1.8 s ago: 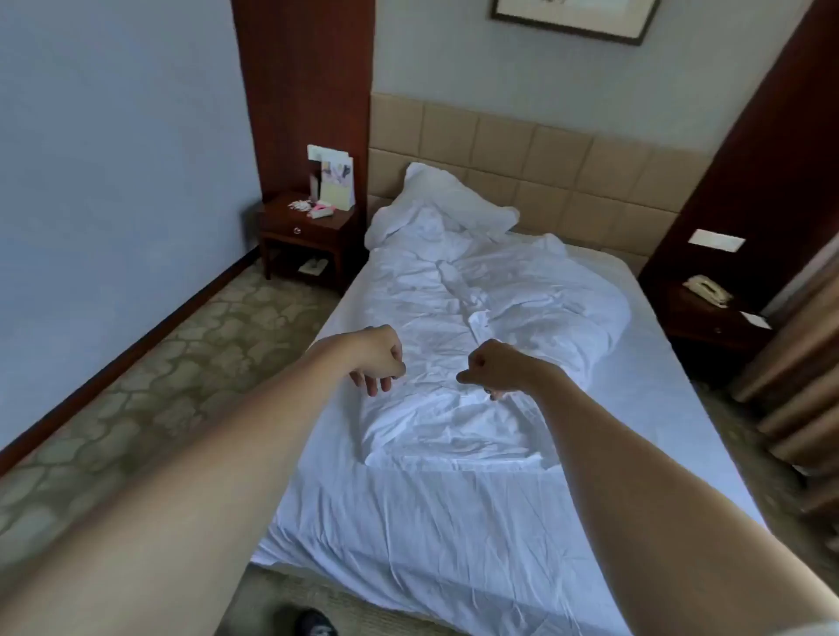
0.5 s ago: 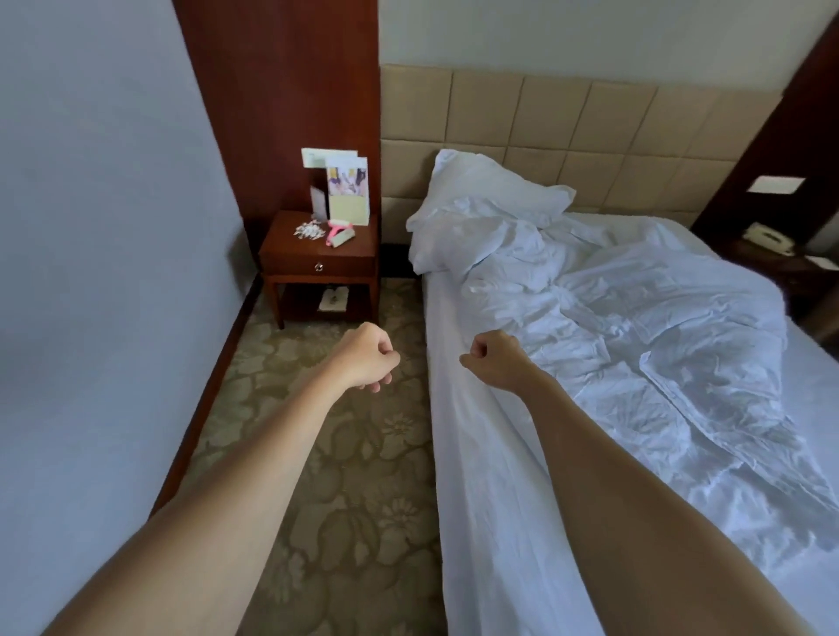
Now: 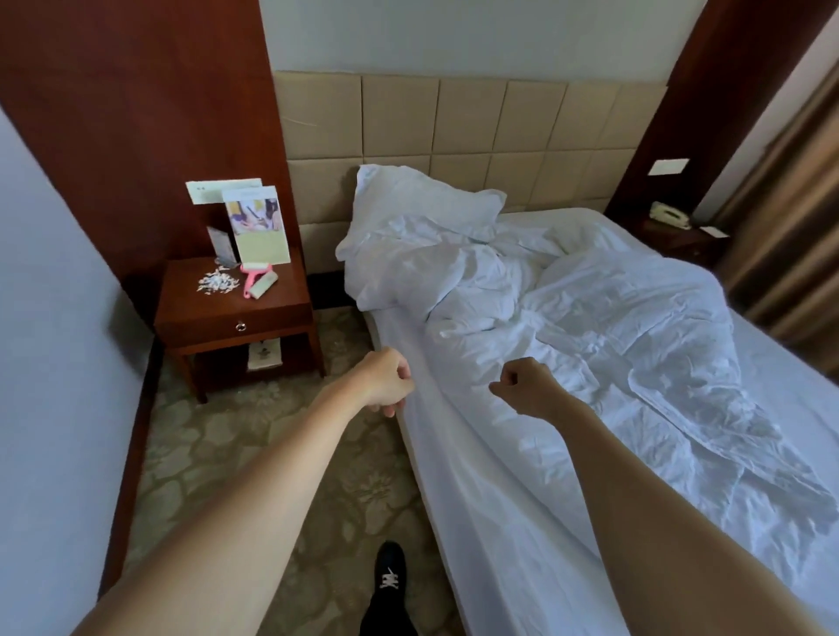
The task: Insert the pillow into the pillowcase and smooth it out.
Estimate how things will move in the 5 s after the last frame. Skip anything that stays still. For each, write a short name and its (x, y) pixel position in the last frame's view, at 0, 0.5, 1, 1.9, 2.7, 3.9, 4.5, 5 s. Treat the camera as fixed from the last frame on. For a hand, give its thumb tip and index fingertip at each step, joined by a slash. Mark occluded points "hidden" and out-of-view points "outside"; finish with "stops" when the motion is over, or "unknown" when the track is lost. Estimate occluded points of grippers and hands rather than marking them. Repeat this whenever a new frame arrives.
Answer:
white duvet in its cover: (596, 361) (596, 361) (596, 361) (596, 361) (482, 229) (479, 180) (431, 182) (442, 183)
left hand: (410, 378)/(407, 390) (376, 233)/(375, 242) (372, 177)/(370, 180) (420, 188)/(419, 191) (417, 233)/(416, 233) (418, 157)/(410, 160) (367, 147)/(354, 149) (404, 152)/(402, 135)
right hand: (499, 386)/(513, 390) (443, 244)/(450, 242) (424, 192)/(428, 188) (444, 198)/(448, 205) (453, 207)/(452, 206) (460, 135)/(465, 145) (403, 132)/(406, 141) (441, 166)/(440, 166)

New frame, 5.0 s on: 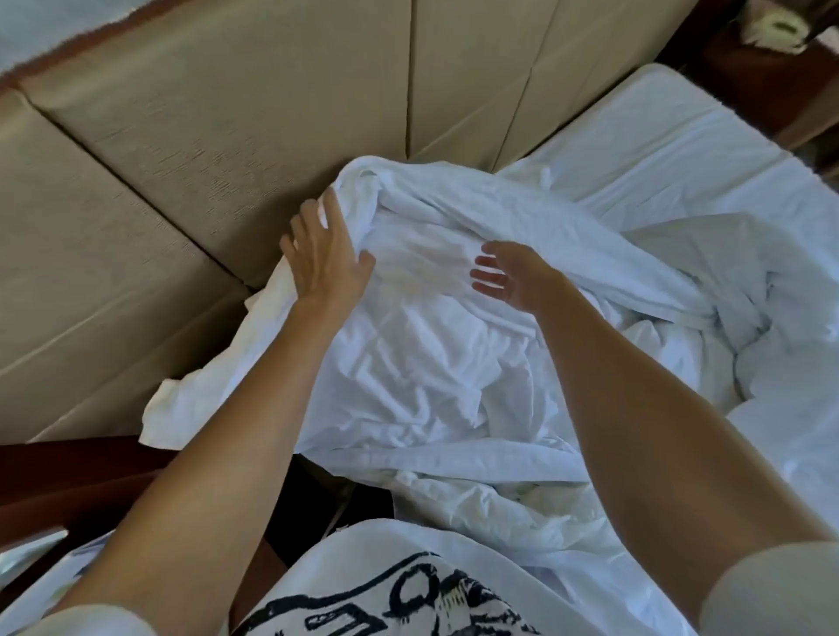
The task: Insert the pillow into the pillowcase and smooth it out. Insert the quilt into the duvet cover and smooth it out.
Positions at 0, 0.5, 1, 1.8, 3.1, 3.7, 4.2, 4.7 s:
white duvet in its cover: (551, 387) (609, 398) (599, 354) (558, 333) (520, 370) (644, 426) (733, 599) (703, 628)
left hand: (365, 256)/(331, 196) (524, 268)/(559, 212) (532, 168)/(551, 153) (452, 209)/(435, 193) (332, 315)/(321, 297) (609, 634)/(573, 540) outside outside
right hand: (480, 252)/(477, 254) (591, 263)/(585, 268) (658, 208)/(671, 207) (501, 218)/(507, 212) (388, 335)/(393, 298) (580, 570)/(590, 570) outside outside

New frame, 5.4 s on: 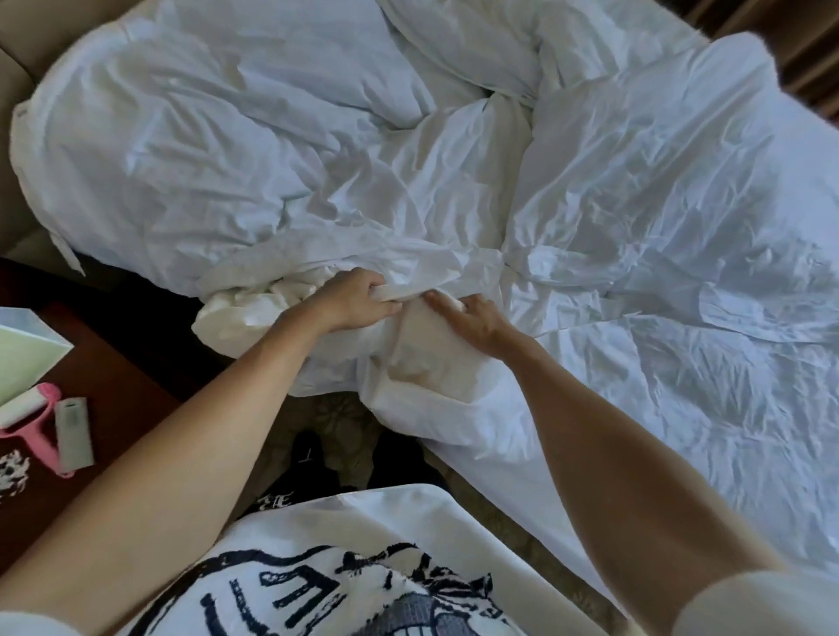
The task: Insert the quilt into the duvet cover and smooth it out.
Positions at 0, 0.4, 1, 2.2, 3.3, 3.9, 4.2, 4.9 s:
white duvet in its cover: (492, 236) (493, 236) (469, 228) (546, 456) (759, 544) outside outside outside
left hand: (402, 305)/(378, 311) (405, 315)/(403, 309) (393, 324)/(384, 269) (477, 541)/(478, 513) (631, 620)/(583, 582) outside outside outside
right hand: (426, 286)/(439, 323) (464, 302)/(467, 288) (388, 292)/(392, 291) (473, 579)/(482, 568) outside outside outside outside

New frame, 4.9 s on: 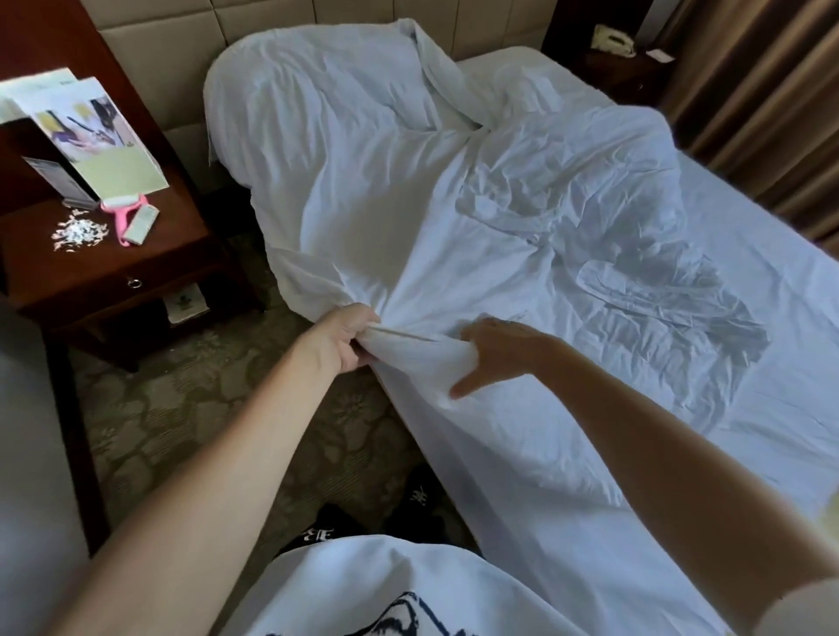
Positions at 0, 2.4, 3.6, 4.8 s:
white duvet in its cover: (492, 243) (836, 627) outside (558, 319)
left hand: (383, 333)/(382, 329) outside outside outside
right hand: (450, 397)/(466, 354) outside/(757, 611) outside outside

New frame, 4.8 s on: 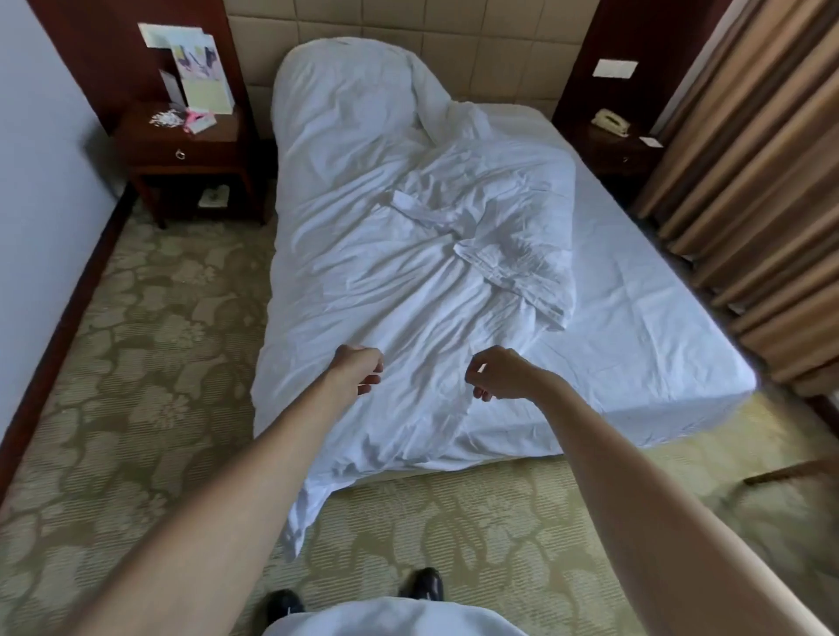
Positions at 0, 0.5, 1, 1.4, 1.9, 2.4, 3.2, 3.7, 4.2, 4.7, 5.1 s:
white duvet in its cover: (413, 249) (413, 249) (413, 249) (413, 249) (434, 254) (447, 243) (475, 217) (488, 232) (518, 233) (498, 223) (514, 219)
left hand: (377, 361)/(384, 362) (479, 340)/(486, 339) (498, 275)/(503, 276) (490, 245)/(493, 248) (499, 256)/(503, 258) (524, 245)/(518, 251) (653, 198)/(656, 195) (650, 201)/(644, 226) (667, 233)/(610, 239) (617, 189)/(609, 194) (721, 199)/(710, 195)
right hand: (472, 375)/(471, 384) (565, 357)/(562, 366) (563, 284)/(561, 290) (547, 254)/(547, 258) (530, 260)/(539, 241) (558, 223)/(549, 236) (655, 157)/(627, 187) (682, 181)/(665, 197) (716, 171)/(701, 185) (684, 182)/(695, 204) (667, 184)/(654, 201)

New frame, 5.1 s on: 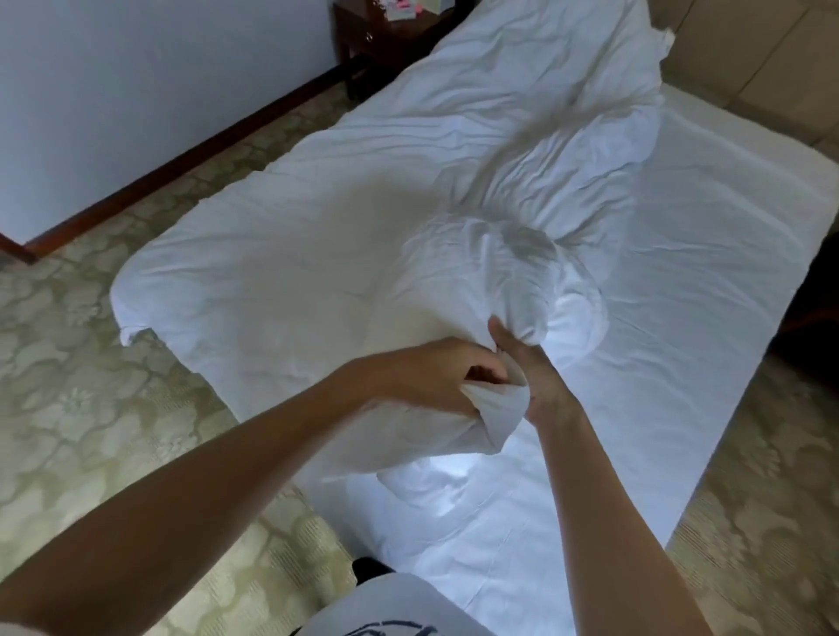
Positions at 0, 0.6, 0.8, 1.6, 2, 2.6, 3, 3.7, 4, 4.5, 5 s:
white duvet in its cover: (406, 236) (364, 309) (346, 375) (332, 559) (423, 550) outside outside outside outside (467, 324) (467, 324)
left hand: (490, 409)/(505, 393) (453, 464)/(448, 430) outside/(518, 563) outside outside outside unknown
right hand: (491, 320)/(472, 332) (421, 519)/(425, 518) (491, 599)/(503, 532) outside outside outside unknown

